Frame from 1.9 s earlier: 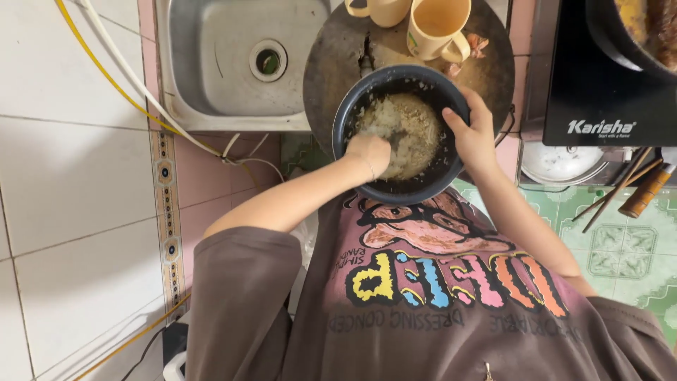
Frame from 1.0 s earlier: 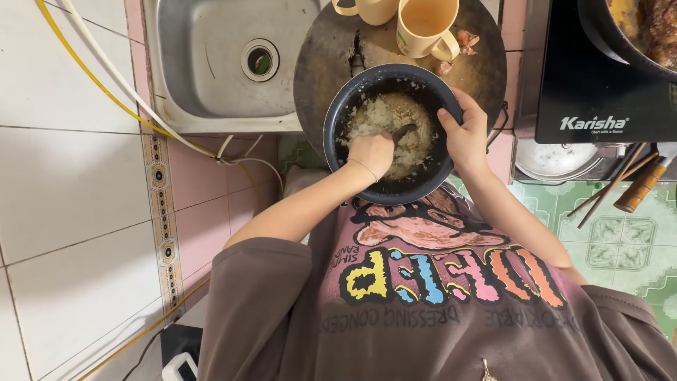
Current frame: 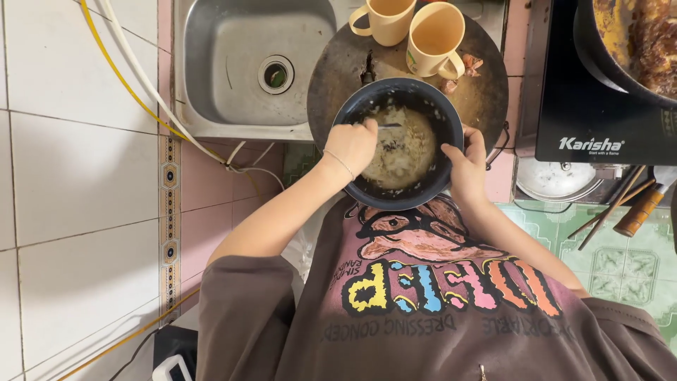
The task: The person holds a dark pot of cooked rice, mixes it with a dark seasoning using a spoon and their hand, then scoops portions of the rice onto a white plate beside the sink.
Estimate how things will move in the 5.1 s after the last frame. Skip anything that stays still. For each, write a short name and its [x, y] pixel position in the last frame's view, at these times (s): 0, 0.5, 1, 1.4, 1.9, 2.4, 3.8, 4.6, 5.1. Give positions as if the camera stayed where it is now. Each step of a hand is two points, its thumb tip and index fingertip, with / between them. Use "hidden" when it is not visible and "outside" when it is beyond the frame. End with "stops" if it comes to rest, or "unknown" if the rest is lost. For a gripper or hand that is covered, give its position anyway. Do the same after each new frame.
dark rice pot: [398, 143] [397, 142] [387, 161] [380, 163] [376, 165] [367, 166] [372, 164] [377, 168] [376, 168]
metal spoon: [385, 126] [386, 107] [386, 160] [360, 145] [371, 129] [354, 163] [358, 156] hidden hidden
left hand: [368, 139]/[367, 131] [369, 123]/[368, 114] [364, 168]/[367, 155] [350, 161]/[348, 145] [350, 145]/[355, 123] [344, 171]/[342, 162] [344, 172]/[342, 169] [347, 163]/[345, 165] [349, 176]/[348, 179]
right hand: [449, 137]/[457, 123] [437, 123]/[424, 94] [431, 138]/[417, 108] [425, 139]/[410, 109] [409, 138]/[390, 107] [401, 139]/[379, 109] [411, 137]/[398, 113] [416, 139]/[405, 114] [417, 139]/[405, 114]

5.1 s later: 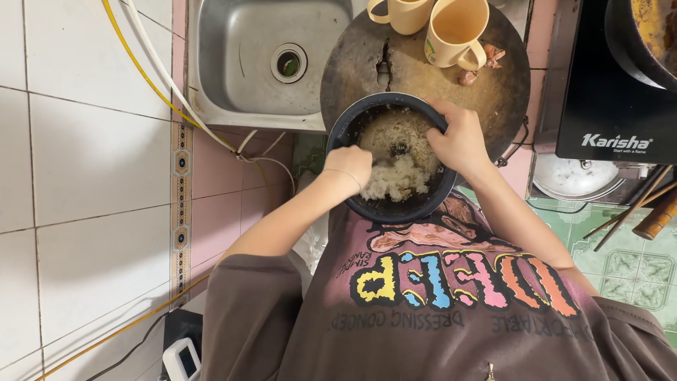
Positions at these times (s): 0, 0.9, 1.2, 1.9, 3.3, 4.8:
dark rice pot: [391, 158] [398, 155] [406, 146] [408, 144] [420, 127] [435, 129]
metal spoon: hidden [412, 165] [396, 107] [408, 109] [415, 101] [413, 124]
left hand: [361, 166]/[361, 170] [389, 167]/[390, 163] [382, 134]/[380, 126] [391, 138]/[391, 118] [396, 123]/[406, 98] [396, 150]/[408, 125]
right hand: [435, 129]/[423, 102] [446, 130]/[436, 101] [456, 124]/[444, 93] [459, 122]/[446, 88] [466, 106]/[449, 70] [490, 117]/[491, 77]

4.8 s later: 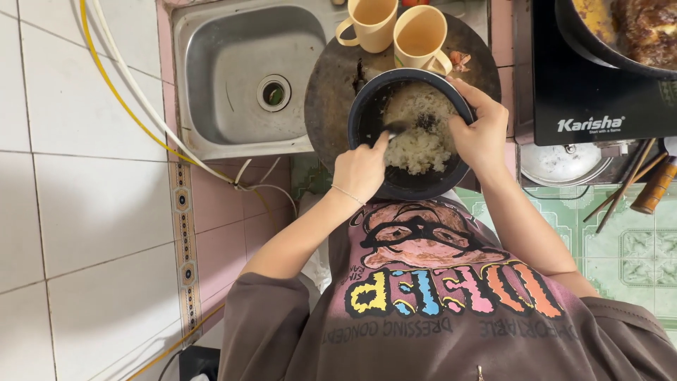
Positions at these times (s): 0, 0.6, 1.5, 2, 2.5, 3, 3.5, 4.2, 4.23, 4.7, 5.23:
dark rice pot: [411, 133] [413, 136] [406, 137] [407, 132] [407, 132] [411, 129] [413, 140] [408, 144] [409, 143] [420, 137] [457, 136]
metal spoon: [392, 132] [413, 174] [416, 118] [410, 130] [431, 166] [414, 171] [391, 145] [403, 101] [406, 99] [427, 89] [473, 94]
left hand: [380, 159]/[388, 133] [414, 180]/[425, 166] [391, 151]/[402, 116] [388, 152]/[401, 121] [423, 181]/[430, 164] [405, 178]/[414, 165] [373, 163]/[378, 142] [390, 130]/[386, 105] [393, 128]/[389, 103] [423, 123]/[411, 98] [474, 130]/[457, 103]
right hand: [461, 115]/[454, 79] [462, 118]/[448, 83] [446, 111]/[430, 79] [445, 103]/[427, 70] [450, 102]/[433, 71] [454, 98]/[437, 69] [457, 120]/[452, 92] [636, 229]/[621, 217] outside/[664, 204] outside outside

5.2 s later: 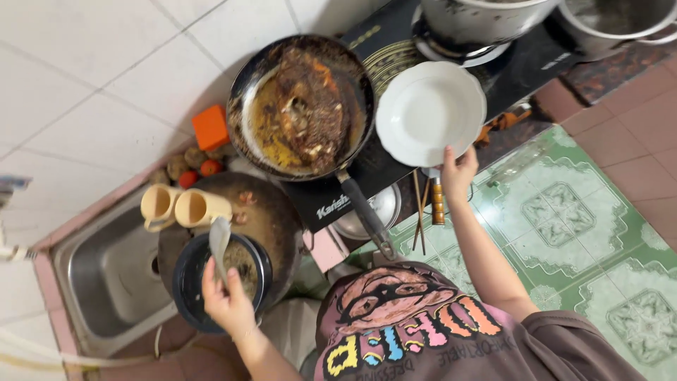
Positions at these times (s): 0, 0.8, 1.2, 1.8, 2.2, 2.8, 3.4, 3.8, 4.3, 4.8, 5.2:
dark rice pot: [221, 282] [208, 281] [220, 279] [208, 288] [202, 290] [198, 280] [207, 277] [206, 285] [200, 288] stops
metal spoon: [219, 249] [175, 296] [201, 278] [226, 267] [212, 266] [219, 261] [203, 258] [184, 266] [201, 267] [209, 265] [217, 290]
left hand: [231, 271]/[211, 260] [181, 326]/[170, 317] [190, 296]/[194, 283] [224, 284]/[217, 273] [214, 288]/[212, 279] [225, 289]/[217, 271] [211, 287]/[201, 267] [188, 291]/[185, 270] [200, 293]/[194, 272] [206, 293]/[207, 273] [211, 312]/[214, 293]
right hand: [449, 146]/[453, 139] [439, 211]/[447, 202] [272, 257]/[272, 243] [226, 260]/[218, 240] [219, 264]/[211, 241] [216, 257]/[205, 235] [215, 247]/[211, 231] [214, 255]/[207, 237] [210, 257]/[201, 241] stops

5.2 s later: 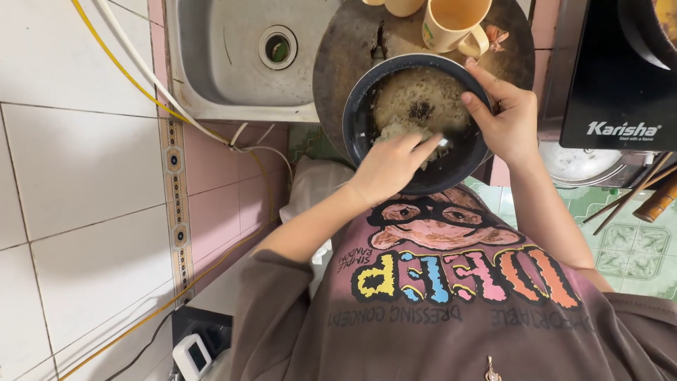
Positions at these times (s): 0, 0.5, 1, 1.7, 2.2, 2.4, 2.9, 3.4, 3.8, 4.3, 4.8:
dark rice pot: [418, 125] [414, 130] [419, 126] [421, 126] [420, 126] [421, 128] [424, 128] [425, 129] [443, 126] [455, 122] [462, 135]
metal spoon: [443, 141] [448, 141] [407, 111] [395, 117] [409, 110] [413, 82] [385, 88] [385, 107] [411, 94] [442, 107] [432, 108]
left hand: [417, 161]/[435, 141] [420, 162]/[438, 142] [379, 138]/[391, 114] [379, 134]/[384, 104] [392, 123]/[417, 101] [395, 97]/[427, 78] [369, 112]/[381, 91] [372, 133]/[374, 109] [390, 129]/[398, 92] [418, 125]/[435, 103] [408, 124]/[425, 103]
right hand: [463, 97]/[472, 68] [461, 102]/[469, 74] [469, 96]/[478, 68] [473, 97]/[485, 68] [472, 98]/[483, 70] [470, 96]/[480, 68] [471, 96]/[480, 68] [472, 100]/[481, 69] [496, 107]/[509, 82] [515, 121]/[520, 97] [671, 201]/[630, 194]

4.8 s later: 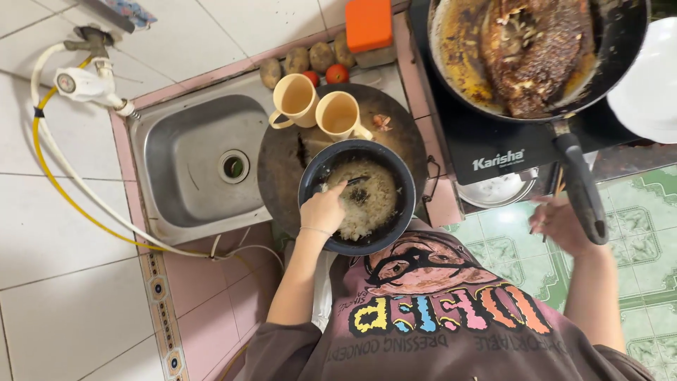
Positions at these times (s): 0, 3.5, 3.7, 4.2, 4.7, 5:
metal spoon: [351, 182] [357, 199] [288, 231] [212, 263] [239, 199] [245, 193]
cream bowl: hidden [581, 164] [341, 109] [257, 171] [276, 170] [255, 178]
left hand: [336, 200]/[346, 180] [338, 223]/[344, 201] [275, 264]/[278, 244] [231, 281]/[239, 276] [249, 224]/[253, 211] [233, 224]/[236, 210]
right hand: [561, 199]/[533, 201] [607, 199]/[593, 193] [402, 141]/[389, 100] [275, 145]/[266, 130] [296, 149]/[296, 139] [322, 185]/[320, 150]

